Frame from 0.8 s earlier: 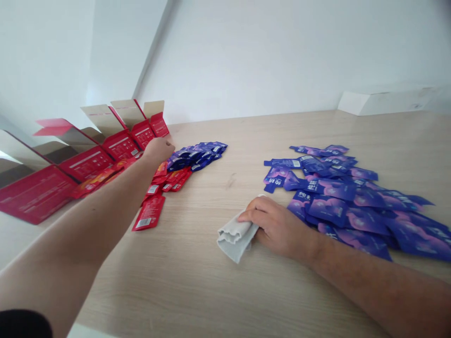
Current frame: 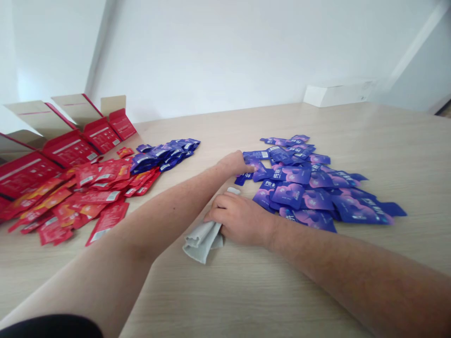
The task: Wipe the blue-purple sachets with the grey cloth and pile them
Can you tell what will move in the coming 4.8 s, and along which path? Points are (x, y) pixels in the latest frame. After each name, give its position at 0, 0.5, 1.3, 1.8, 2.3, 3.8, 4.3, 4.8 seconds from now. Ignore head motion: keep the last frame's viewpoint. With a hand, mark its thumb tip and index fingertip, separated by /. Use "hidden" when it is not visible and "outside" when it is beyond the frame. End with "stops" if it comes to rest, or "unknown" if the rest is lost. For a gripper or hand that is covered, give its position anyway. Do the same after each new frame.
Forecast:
folded grey cloth: (204, 238) (202, 242) (196, 241) (183, 218) (183, 237) (191, 228) (189, 234) (196, 222)
blue-purple sachet: (246, 172) (235, 171) (187, 206) (186, 223) (194, 210) (196, 208) (193, 211) (195, 215)
left hand: (255, 170)/(242, 161) (231, 160)/(228, 167) (187, 192)/(181, 197) (192, 203)/(185, 210) (199, 204)/(193, 210) (201, 203)/(197, 209) stops
right hand: (219, 224)/(206, 222) (219, 226)/(203, 226) (212, 225)/(195, 226) (198, 211)/(179, 208) (194, 227)/(183, 229) (204, 221)/(190, 222) (203, 225)/(190, 225) (207, 219)/(194, 219)

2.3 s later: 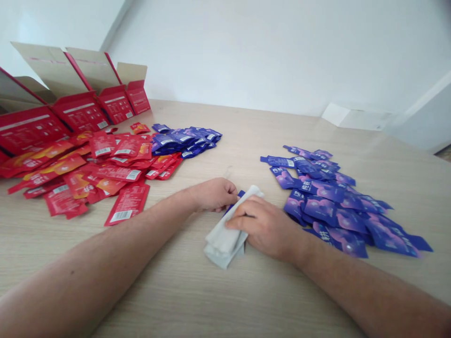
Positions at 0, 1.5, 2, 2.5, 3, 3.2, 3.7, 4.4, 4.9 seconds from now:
folded grey cloth: (229, 235) (236, 227) (235, 233) (240, 221) (232, 245) (238, 222) (235, 229) (238, 223) (232, 239)
blue-purple sachet: (233, 207) (239, 205) (237, 208) (238, 214) stops
right hand: (241, 227)/(229, 226) (250, 222)/(236, 220) (249, 225)/(235, 223) (251, 220)/(237, 218) (248, 233)/(234, 232) (251, 222)/(237, 219) (249, 225)/(236, 223) (250, 223)/(237, 219) (248, 229)/(234, 227)

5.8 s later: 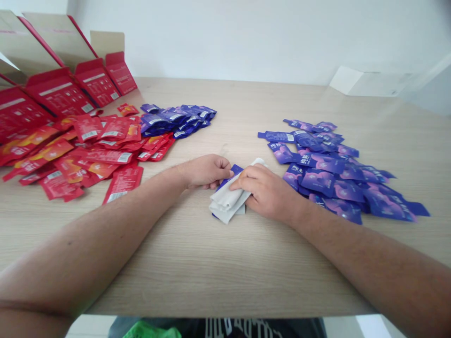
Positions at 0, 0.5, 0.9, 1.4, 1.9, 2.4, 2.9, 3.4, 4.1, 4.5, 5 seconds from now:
folded grey cloth: (230, 198) (227, 205) (225, 211) (226, 204) (230, 196) (222, 212) (226, 201) (225, 197) (232, 195) (235, 196) (235, 191)
blue-purple sachet: (226, 185) (225, 186) (224, 187) (225, 185) (226, 187) (224, 187) (226, 183) (228, 179) (225, 193) (217, 197) (220, 198)

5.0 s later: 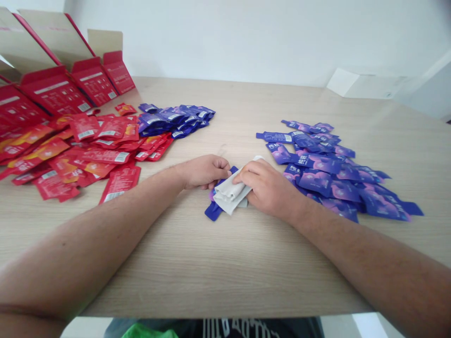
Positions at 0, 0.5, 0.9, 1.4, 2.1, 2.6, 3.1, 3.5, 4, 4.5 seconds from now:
folded grey cloth: (233, 191) (220, 214) (220, 216) (228, 194) (220, 213) (254, 153) (265, 149) (271, 142) (234, 182) (232, 193)
blue-purple sachet: (218, 197) (222, 188) (221, 189) (221, 191) (222, 185) (235, 174) (234, 161) (228, 171) (226, 195) (224, 186)
left hand: (232, 177)/(229, 181) (233, 175)/(229, 180) (234, 175)/(229, 180) (234, 175)/(228, 180) (234, 175)/(228, 180) (223, 167)/(229, 165) (221, 155)/(221, 155) (226, 166)/(221, 171) (227, 181)/(221, 184) (227, 183)/(223, 187)
right hand: (245, 191)/(232, 187) (237, 205)/(224, 204) (237, 206)/(223, 203) (241, 193)/(227, 190) (236, 204)/(222, 203) (258, 159)/(254, 152) (264, 151)/(260, 143) (270, 146)/(267, 139) (251, 177)/(238, 171) (244, 190)/(229, 189)

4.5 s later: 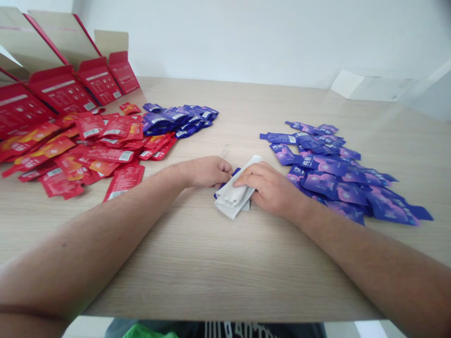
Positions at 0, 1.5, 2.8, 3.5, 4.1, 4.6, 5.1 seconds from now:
folded grey cloth: (236, 193) (230, 196) (228, 206) (235, 203) (233, 193) (228, 209) (231, 196)
blue-purple sachet: (228, 186) (233, 176) (229, 183) (228, 185) (233, 177) (226, 186) (233, 177)
right hand: (248, 190)/(233, 189) (243, 195)/(228, 192) (244, 200)/(230, 198) (246, 198)/(235, 195) (245, 194)/(231, 190) (244, 199)/(229, 197) (245, 195)/(231, 190)

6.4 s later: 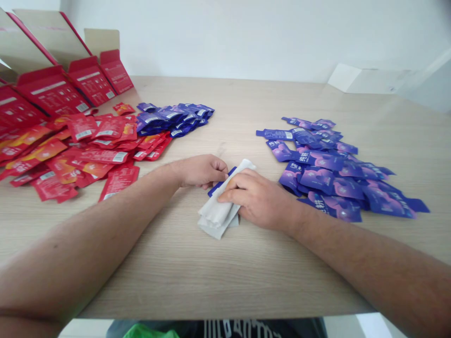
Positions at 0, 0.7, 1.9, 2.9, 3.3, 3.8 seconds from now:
folded grey cloth: (221, 208) (220, 202) (217, 208) (233, 213) (234, 213) (230, 190)
right hand: (236, 200)/(222, 197) (236, 197)/(220, 194) (230, 200)/(216, 198) (242, 205)/(232, 203) (243, 203)/(234, 201) (241, 190)/(229, 185)

